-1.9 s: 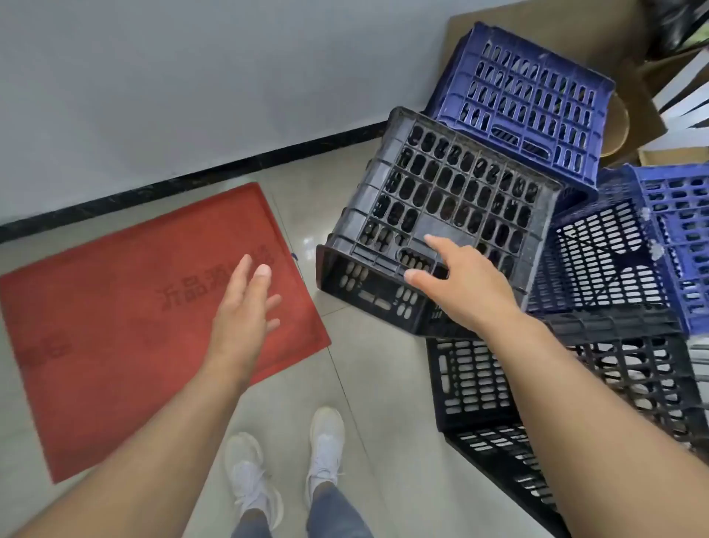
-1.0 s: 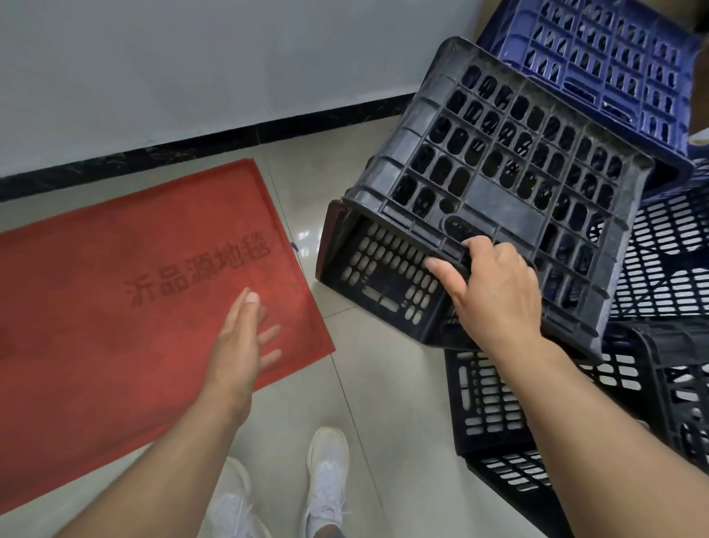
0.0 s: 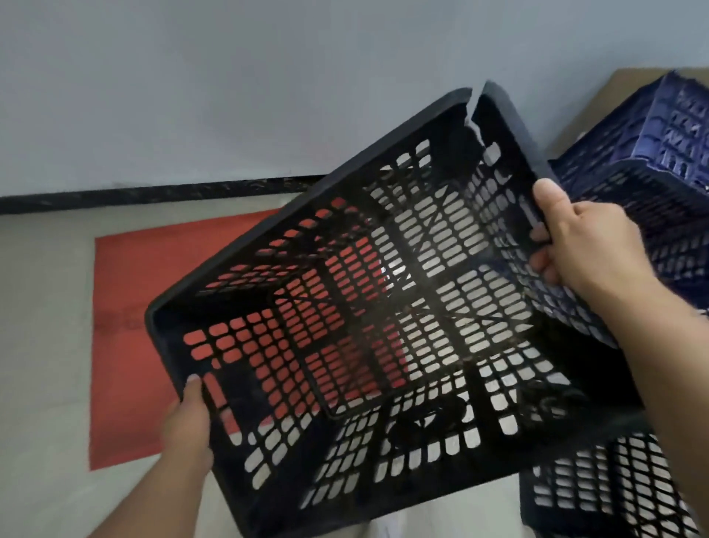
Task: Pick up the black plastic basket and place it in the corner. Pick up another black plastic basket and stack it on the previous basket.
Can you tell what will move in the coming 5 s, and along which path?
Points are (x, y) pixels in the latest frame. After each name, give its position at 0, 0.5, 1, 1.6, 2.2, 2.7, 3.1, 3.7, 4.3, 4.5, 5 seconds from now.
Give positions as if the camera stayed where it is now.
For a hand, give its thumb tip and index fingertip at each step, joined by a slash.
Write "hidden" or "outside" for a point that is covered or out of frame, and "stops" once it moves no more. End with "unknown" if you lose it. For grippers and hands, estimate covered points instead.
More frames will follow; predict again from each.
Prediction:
black plastic basket with cracked rim: (393, 316) (275, 329) outside outside outside outside outside outside stops
left hand: (196, 368)/(212, 390) (49, 441)/(51, 421) outside outside outside outside outside outside outside outside (305, 457)/(299, 435)
right hand: (536, 174)/(525, 238) (369, 199)/(373, 213) (33, 262)/(35, 261) outside outside outside outside outside (21, 364)/(59, 350) (187, 360)/(198, 356) (559, 415)/(538, 397)

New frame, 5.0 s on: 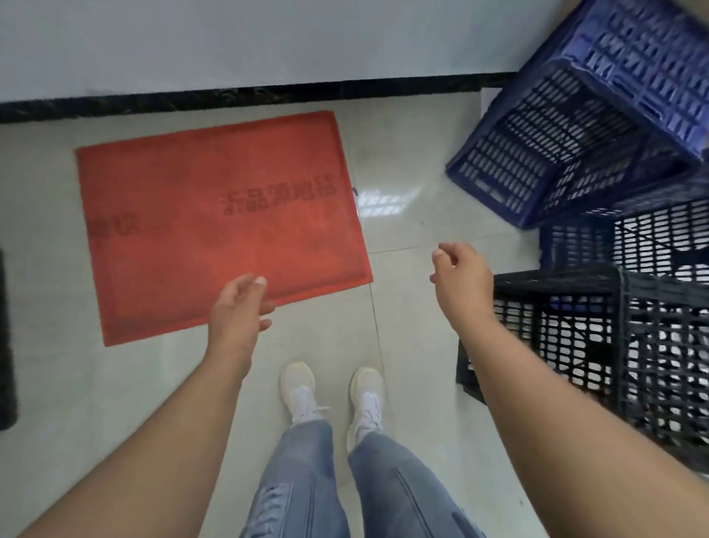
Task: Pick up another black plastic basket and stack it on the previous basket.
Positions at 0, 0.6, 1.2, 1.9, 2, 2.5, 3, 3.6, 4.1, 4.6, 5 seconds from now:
black plastic basket with chipped corner: (593, 355) (685, 380) (668, 373) (611, 330) (582, 317) (389, 256) (246, 205) (215, 182) (206, 177) (202, 178) (172, 172)
left hand: (259, 280)/(257, 271) (409, 269)/(398, 262) (444, 293)/(432, 287) (420, 274)/(409, 267) (399, 268)/(385, 261) (211, 256)/(208, 280) (86, 225)/(100, 234) (84, 191)/(91, 195) (88, 199)/(105, 201) (88, 203)/(107, 206) (55, 209)/(69, 206)
right hand: (438, 249)/(432, 245) (634, 323)/(646, 322) (611, 340)/(622, 347) (646, 296)/(637, 300) (639, 282)/(618, 291) (484, 180)/(459, 205) (383, 152)/(374, 169) (326, 161)/(323, 165) (322, 168)/(312, 174) (325, 168)/(316, 178) (308, 148)/(297, 159)

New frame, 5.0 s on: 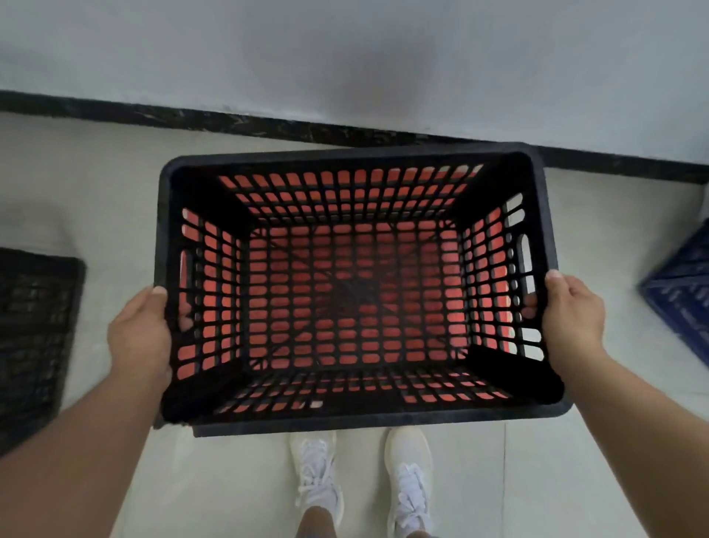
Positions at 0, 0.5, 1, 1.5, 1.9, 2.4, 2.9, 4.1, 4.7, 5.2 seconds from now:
black plastic basket with chipped corner: (357, 291) (24, 430) hidden hidden hidden outside outside outside outside outside
left hand: (164, 293)/(184, 294) outside unknown
right hand: (552, 273)/(530, 287) (521, 95)/(474, 168) unknown

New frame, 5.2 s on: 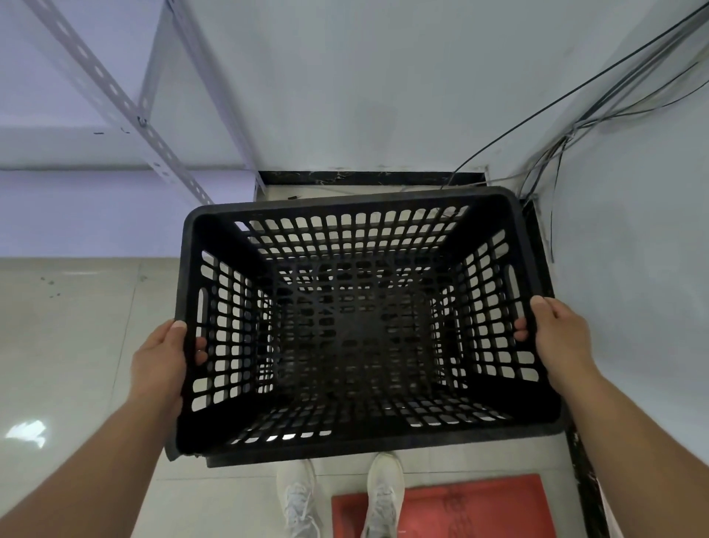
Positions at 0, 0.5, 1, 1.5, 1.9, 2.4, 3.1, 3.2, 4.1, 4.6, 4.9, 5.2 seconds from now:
black plastic basket with chipped corner: (361, 327) (363, 334) (362, 335) (361, 335) (364, 333) (361, 458) (354, 407) (361, 373) (369, 353) (368, 348) (360, 352) (357, 347)
left hand: (182, 320)/(196, 317) (184, 322)/(198, 316) (183, 319)/(201, 316) (214, 349)/(174, 336) (229, 369)/(198, 342) (179, 534)/(173, 451) (164, 446)/(118, 393) (181, 409)/(132, 383) (178, 408)/(173, 379) (179, 400)/(186, 373) (221, 402)/(175, 368) (225, 407)/(175, 362)
right hand: (534, 298)/(518, 307) (537, 312)/(521, 321) (538, 304)/(518, 317) (534, 346)/(555, 328) (529, 360)/(562, 323) outside/(600, 490) (555, 437)/(577, 407) (550, 401)/(581, 383) (555, 392)/(555, 387) (539, 393)/(569, 381) (492, 399)/(552, 366) (491, 400)/(530, 369)

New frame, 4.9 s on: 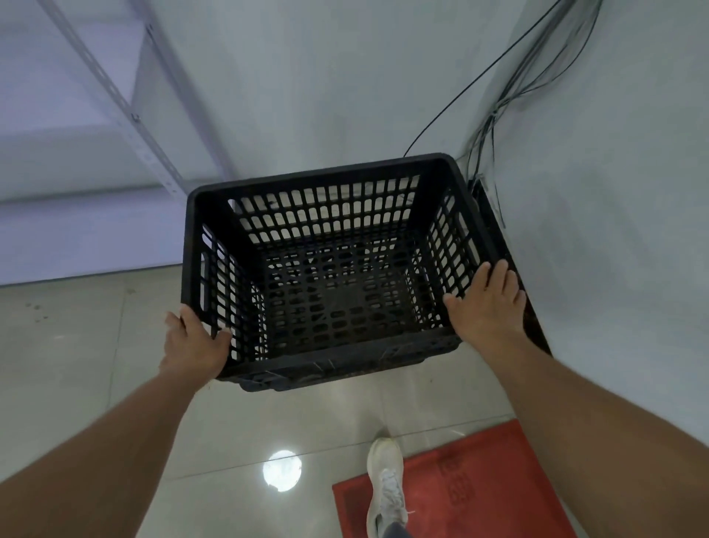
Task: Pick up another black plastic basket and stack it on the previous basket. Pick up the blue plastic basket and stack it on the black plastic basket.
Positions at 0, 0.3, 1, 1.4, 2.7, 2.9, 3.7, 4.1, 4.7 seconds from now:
black plastic basket with chipped corner: (338, 268) (336, 268) (344, 270) (330, 269) (333, 263) (329, 264) (323, 282) stops
left hand: (225, 328)/(182, 306) (229, 334)/(182, 300) (192, 324)/(196, 310) (174, 323)/(177, 307) (191, 345)/(168, 299) (198, 348)/(163, 301) (208, 315)/(172, 261) (241, 439)/(206, 330) unknown
right hand: (449, 291)/(490, 257) (449, 294)/(477, 269) (492, 284)/(508, 273) (487, 283)/(493, 272) (482, 307)/(501, 266) (483, 307)/(501, 266) (402, 311)/(439, 268) (552, 496)/(630, 435) unknown

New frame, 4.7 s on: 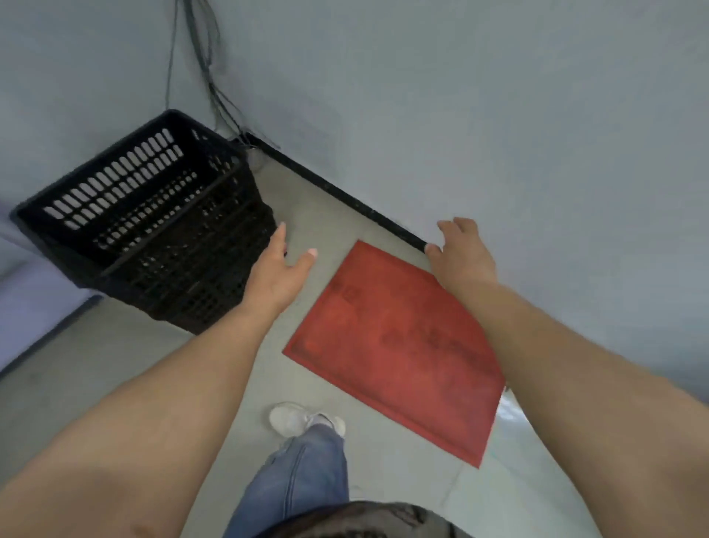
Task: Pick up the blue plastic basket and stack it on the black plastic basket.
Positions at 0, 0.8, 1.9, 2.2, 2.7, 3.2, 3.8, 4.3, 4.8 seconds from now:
blue plastic basket: hidden outside outside outside outside outside (659, 468) (521, 388) (452, 350)
left hand: (315, 247)/(279, 221) outside outside outside/(678, 472) (650, 475)/(623, 452) (625, 448)/(599, 428) (515, 389)/(506, 396) (433, 330)/(430, 335) (369, 309)/(365, 315)
right hand: (433, 239)/(441, 219) outside outside outside outside outside outside (624, 413)/(603, 423) (539, 378)/(527, 379)

